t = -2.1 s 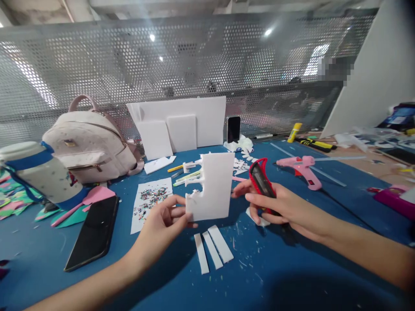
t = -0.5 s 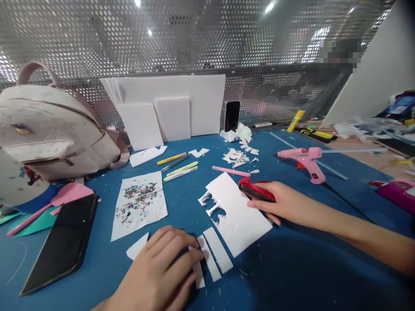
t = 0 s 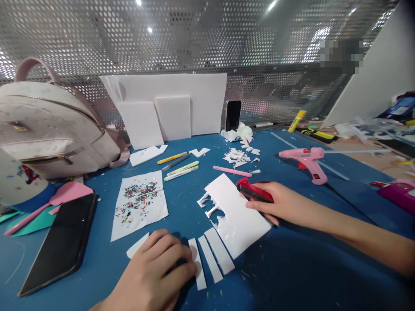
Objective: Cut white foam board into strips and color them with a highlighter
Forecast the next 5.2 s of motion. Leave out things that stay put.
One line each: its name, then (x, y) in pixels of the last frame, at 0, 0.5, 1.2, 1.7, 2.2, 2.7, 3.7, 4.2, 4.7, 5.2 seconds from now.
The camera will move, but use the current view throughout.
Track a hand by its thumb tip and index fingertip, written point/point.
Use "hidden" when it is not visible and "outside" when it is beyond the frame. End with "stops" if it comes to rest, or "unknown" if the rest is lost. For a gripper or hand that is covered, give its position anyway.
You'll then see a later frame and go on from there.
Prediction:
notched white foam board piece: (236, 215) (235, 215) (235, 200) (206, 205) (199, 201) (211, 197) (211, 199) (211, 199) (211, 199) hidden
red and black utility knife: (255, 192) (254, 192) (258, 181) (238, 197) (329, 187) (252, 184) (249, 196) (255, 202) (257, 205) (261, 211)
left hand: (180, 275)/(199, 270) (181, 281)/(199, 271) (177, 267)/(203, 254) (183, 201)/(190, 190) (188, 195)/(189, 185) (204, 217)/(212, 200) (204, 220)/(210, 203) unknown
right hand: (243, 203)/(243, 202) (241, 205)/(244, 203) (243, 196)/(245, 189) (227, 216)/(232, 222) (285, 180)/(272, 192) (229, 182)/(227, 182) (225, 190)/(227, 192) (231, 195)/(235, 200) (232, 196)/(237, 202) (233, 200)/(239, 206)

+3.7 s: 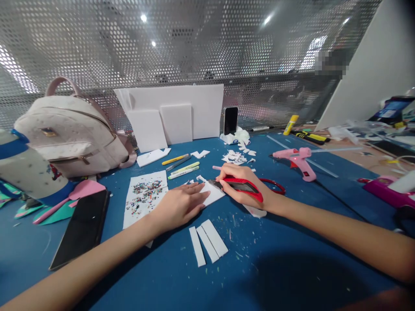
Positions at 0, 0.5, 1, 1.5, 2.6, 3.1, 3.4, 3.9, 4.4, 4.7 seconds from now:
notched white foam board piece: (210, 193) (210, 193) (210, 193) hidden (207, 154) (194, 146) stops
red and black utility knife: (241, 187) (246, 191) (247, 193) (250, 198) (293, 193) (319, 189) (324, 188) (333, 188) (256, 194) (218, 194)
white foam strip: hidden hidden hidden hidden (260, 198) (260, 198) (260, 197) (241, 210) (227, 213) (225, 215)
right hand: (221, 183)/(223, 185) (225, 186)/(229, 190) (227, 187)/(230, 192) (227, 190)/(232, 195) (266, 180)/(262, 183) (288, 174)/(281, 174) unknown

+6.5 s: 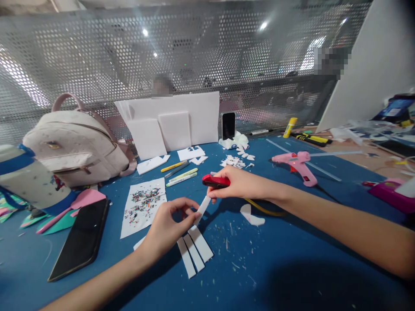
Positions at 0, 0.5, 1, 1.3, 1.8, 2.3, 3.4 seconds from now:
red and black utility knife: (217, 181) (216, 177) (216, 180) (216, 182) (219, 174) (218, 177) (236, 153)
white foam strip: (202, 209) (198, 205) (197, 205) (197, 205) (203, 211) (203, 214) (212, 231)
left hand: (201, 211)/(199, 212) (197, 207)/(199, 207) (196, 206)/(198, 206) (197, 206)/(196, 208) (205, 215)/(203, 215) (207, 220)/(204, 218) (209, 224)/(209, 220)
right hand: (210, 197)/(211, 200) (205, 192)/(206, 194) (202, 193)/(205, 196) (201, 199)/(203, 200) (204, 192)/(205, 192) (205, 199)/(207, 200) (234, 158)/(234, 153)

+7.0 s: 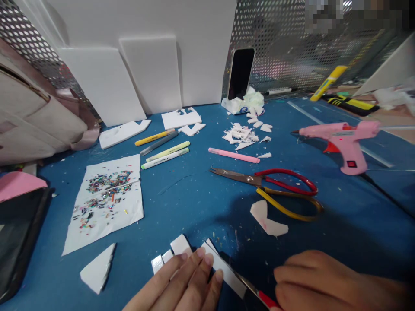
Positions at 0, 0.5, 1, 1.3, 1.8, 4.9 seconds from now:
red and black utility knife: hidden (281, 307) outside outside (414, 263) (220, 303)
white foam strip: (168, 256) (168, 256) (168, 256) (168, 256) (168, 256) (195, 273)
white foam strip: (181, 245) (181, 245) (181, 245) (181, 245) (181, 245) (207, 274)
white foam strip: hidden hidden (234, 302) outside outside (201, 305)
thin white foam sliver: (211, 246) (211, 246) (211, 246) (231, 258) hidden hidden

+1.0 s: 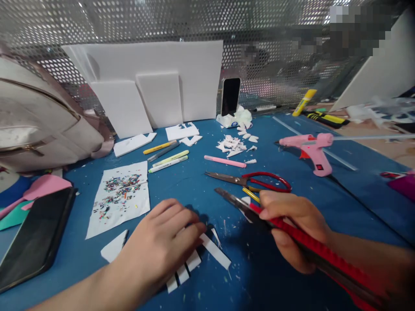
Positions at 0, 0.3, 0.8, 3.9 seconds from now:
red and black utility knife: (305, 244) (315, 223) (318, 218) (207, 261)
white foam strip: (183, 274) (183, 274) (183, 274) (170, 262)
white foam strip: (215, 251) (219, 258) (219, 258) (194, 258)
left hand: (197, 234)/(207, 233) (221, 231)/(218, 236) (220, 151)/(219, 140) (146, 307)/(164, 298)
right hand: (269, 229)/(264, 218) (279, 200)/(269, 192) (277, 193)/(268, 185) (194, 290)/(179, 243)

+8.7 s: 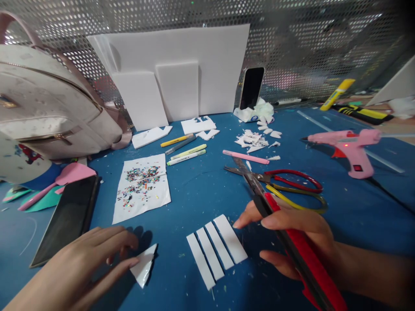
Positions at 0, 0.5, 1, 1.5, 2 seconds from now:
red and black utility knife: (297, 246) (299, 247) (300, 247) (311, 224) (301, 219)
triangular white foam piece: hidden (159, 278) (159, 278) (161, 277) (167, 275)
right hand: (265, 249)/(265, 226) (263, 250)/(263, 228) (265, 250)/(265, 228) (268, 236)/(270, 203) (294, 220)/(270, 206)

